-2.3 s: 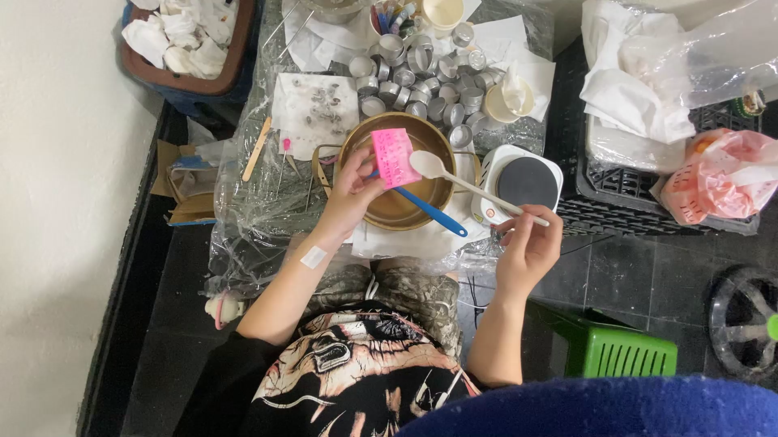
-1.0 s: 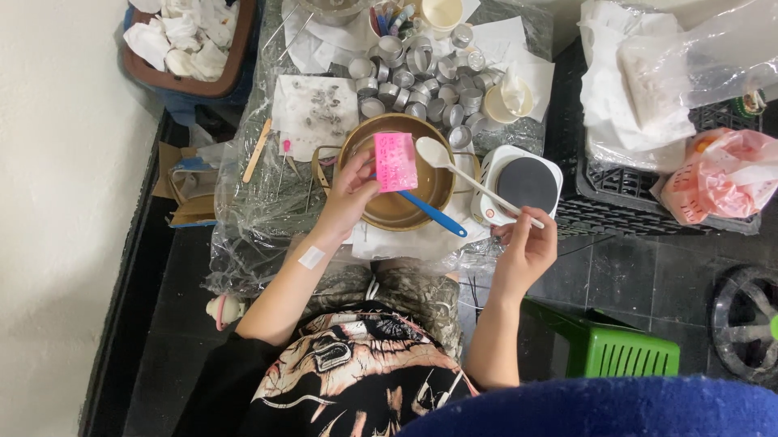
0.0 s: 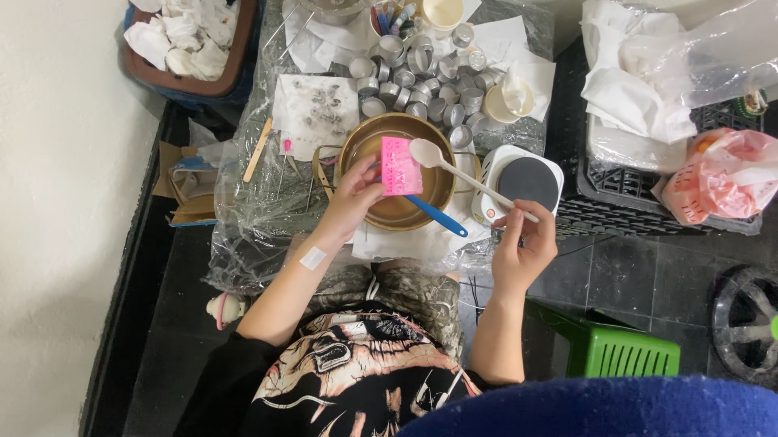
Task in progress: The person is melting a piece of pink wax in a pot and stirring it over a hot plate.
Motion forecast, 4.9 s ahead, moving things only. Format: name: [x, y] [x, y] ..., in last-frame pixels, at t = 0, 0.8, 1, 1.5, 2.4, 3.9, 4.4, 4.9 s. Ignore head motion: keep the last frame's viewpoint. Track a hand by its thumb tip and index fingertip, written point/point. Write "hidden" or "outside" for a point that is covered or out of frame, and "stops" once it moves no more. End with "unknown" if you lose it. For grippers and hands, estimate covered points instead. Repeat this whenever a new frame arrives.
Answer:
long white plastic spoon: [472, 183] [452, 192] [468, 187] [476, 183] [483, 177] [486, 173] [493, 179] [442, 189]
right hand: [516, 209]/[518, 204] [489, 208]/[490, 202] [513, 212]/[512, 207] [532, 202]/[530, 198] [543, 192]/[541, 188] [547, 182]/[540, 179] [543, 190]/[539, 188] [490, 198]/[487, 194]

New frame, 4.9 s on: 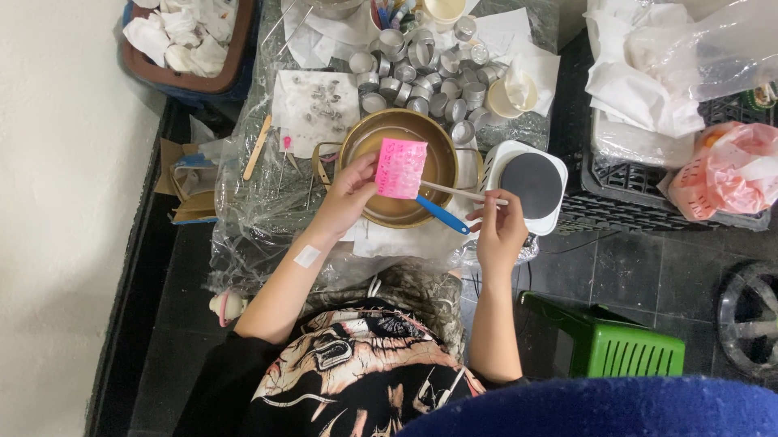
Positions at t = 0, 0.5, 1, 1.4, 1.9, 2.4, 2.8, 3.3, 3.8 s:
long white plastic spoon: [442, 188] [486, 182] [479, 181] [480, 180] [480, 177] [474, 182] [446, 185] [475, 184] [475, 178]
right hand: [490, 197]/[488, 193] [539, 207]/[535, 205] [540, 199]/[536, 197] [540, 194]/[536, 192] [541, 189]/[537, 187] [517, 193]/[515, 188] [490, 202]/[489, 199] [523, 212]/[519, 208] [532, 202]/[530, 199]

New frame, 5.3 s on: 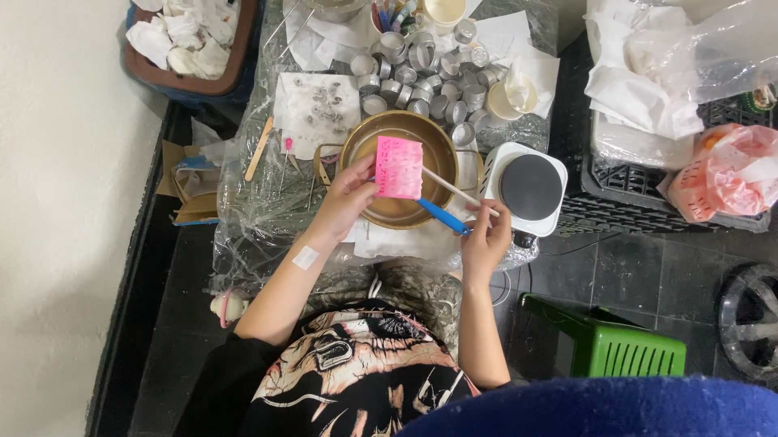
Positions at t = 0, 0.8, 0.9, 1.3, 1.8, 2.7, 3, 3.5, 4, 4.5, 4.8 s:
pink wax block: [399, 168] [398, 167] [401, 169] [404, 171] [405, 171] [381, 154] [392, 158] [398, 162] [400, 166] stops
long white plastic spoon: [444, 183] [479, 182] [477, 181] [475, 178] [476, 176] [453, 185] [475, 186] [466, 180] [462, 168] [460, 168] [457, 176]
left hand: [379, 186]/[380, 152] [379, 184]/[380, 153] [381, 186]/[383, 155] [383, 186]/[387, 155] [383, 185]/[390, 154] [365, 173]/[364, 141] [376, 176]/[372, 143] [383, 180]/[384, 152] [387, 181]/[391, 152] [383, 180]/[389, 154] [382, 184]/[387, 159]
right hand: [484, 207]/[482, 203] [528, 213]/[525, 210] [532, 209]/[528, 206] [529, 206]/[528, 202] [529, 206]/[527, 201] [494, 209]/[491, 205] [522, 214]/[519, 209] [521, 203]/[518, 200] [514, 195]/[513, 190] [509, 198]/[508, 192] [507, 205]/[504, 199]

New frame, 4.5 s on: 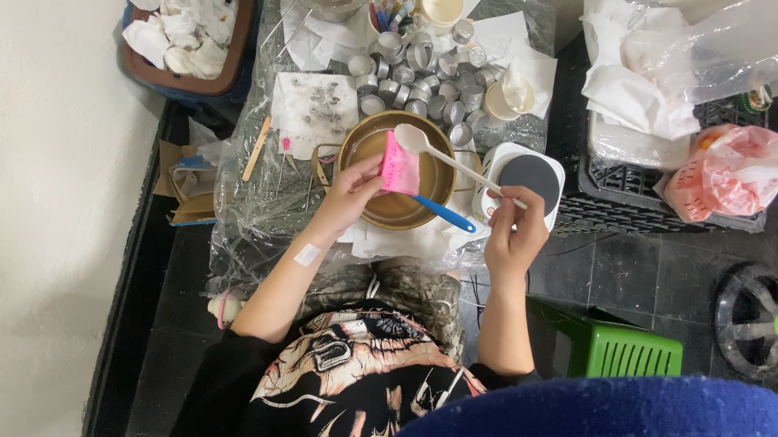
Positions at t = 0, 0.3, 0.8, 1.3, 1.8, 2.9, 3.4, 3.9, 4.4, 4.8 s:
long white plastic spoon: [459, 168] [457, 175] [464, 180] [443, 184] [481, 176] [466, 178] [469, 175] [475, 168] [462, 186] [440, 184]
left hand: [383, 179]/[388, 153] [381, 184]/[386, 159] [373, 182]/[377, 160] [370, 180]/[377, 158] [368, 175]/[376, 158] [375, 176]/[384, 159] [375, 179]/[385, 159] [378, 181]/[388, 158] [369, 176]/[376, 155] [364, 174]/[373, 152]
right hand: [509, 198]/[507, 192] [506, 204]/[504, 199] [504, 203]/[503, 199] [485, 204]/[481, 199] [532, 207]/[527, 203] [518, 205]/[516, 200] [526, 193]/[521, 191] [532, 174]/[528, 174] [504, 196]/[501, 192] [480, 202]/[476, 197]

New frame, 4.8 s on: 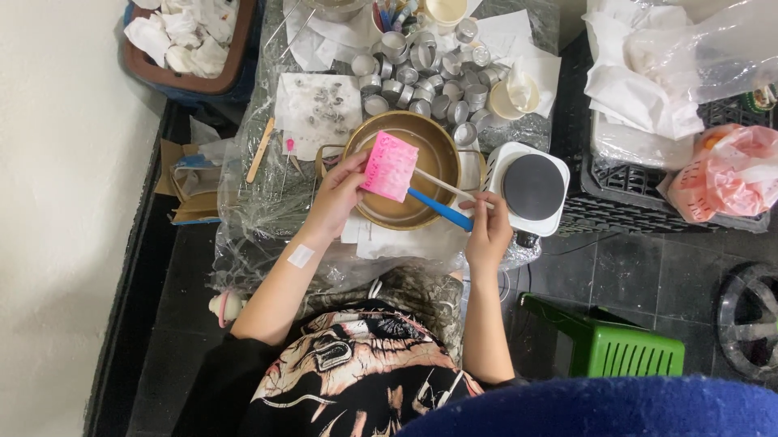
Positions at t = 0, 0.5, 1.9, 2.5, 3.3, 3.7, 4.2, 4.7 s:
long white plastic spoon: [440, 183] [467, 181] [469, 174] [473, 175] [467, 183] [436, 183] [407, 159] [407, 159]
left hand: [364, 174]/[372, 151] [358, 169]/[367, 147] [381, 173]/[392, 153] [381, 178]/[393, 156] [368, 173]/[378, 154] [359, 169]/[366, 149] [369, 186]/[362, 157] [363, 176]/[360, 154]
right hand: [481, 201]/[477, 196] [513, 213]/[509, 208] [527, 196]/[520, 191] [533, 189]/[522, 188] [508, 198]/[504, 194] [472, 212]/[473, 202] [311, 174]/[299, 163] [280, 174]/[282, 178]

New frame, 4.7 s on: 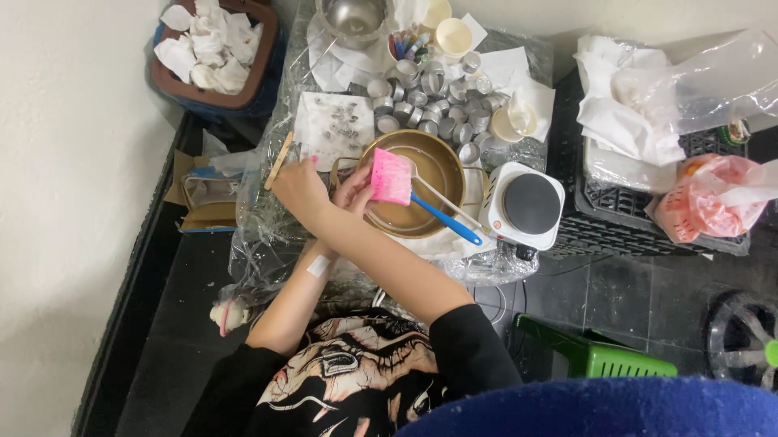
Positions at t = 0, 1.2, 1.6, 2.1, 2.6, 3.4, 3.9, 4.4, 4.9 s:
left hand: [372, 188]/[369, 167] [379, 197]/[385, 167] stops
right hand: [292, 183]/[293, 187] [424, 179]/[421, 170] [418, 180]/[417, 169] [420, 183]/[418, 176] [420, 182]/[419, 175] [418, 183]/[415, 174] [422, 180]/[420, 172] [423, 184]/[422, 175] [415, 186]/[411, 176]

